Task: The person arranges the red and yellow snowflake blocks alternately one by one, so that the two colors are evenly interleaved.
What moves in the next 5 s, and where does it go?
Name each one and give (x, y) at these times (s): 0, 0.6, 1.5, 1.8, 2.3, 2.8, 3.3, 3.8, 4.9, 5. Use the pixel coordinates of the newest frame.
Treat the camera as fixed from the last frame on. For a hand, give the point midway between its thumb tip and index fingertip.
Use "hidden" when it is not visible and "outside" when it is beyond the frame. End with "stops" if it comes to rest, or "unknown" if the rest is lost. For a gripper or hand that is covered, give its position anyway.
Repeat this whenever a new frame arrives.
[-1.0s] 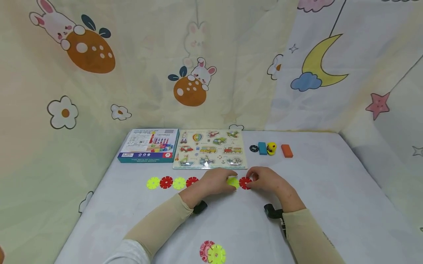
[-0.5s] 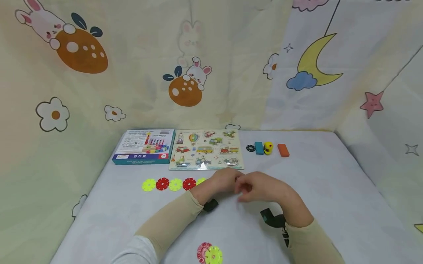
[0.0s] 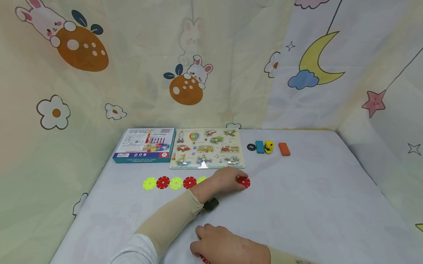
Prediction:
red snowflake block: (205, 259) (229, 221) (231, 221) (231, 221) (231, 221) (231, 221) (228, 221) (227, 227) (271, 180) (271, 180)
left hand: (248, 184) (248, 184) (248, 184) (248, 183) (250, 183) (260, 185) stops
right hand: outside (229, 221) (258, 175) (262, 180) (260, 182) (262, 182) (236, 225) (235, 231) (274, 181) (274, 182)

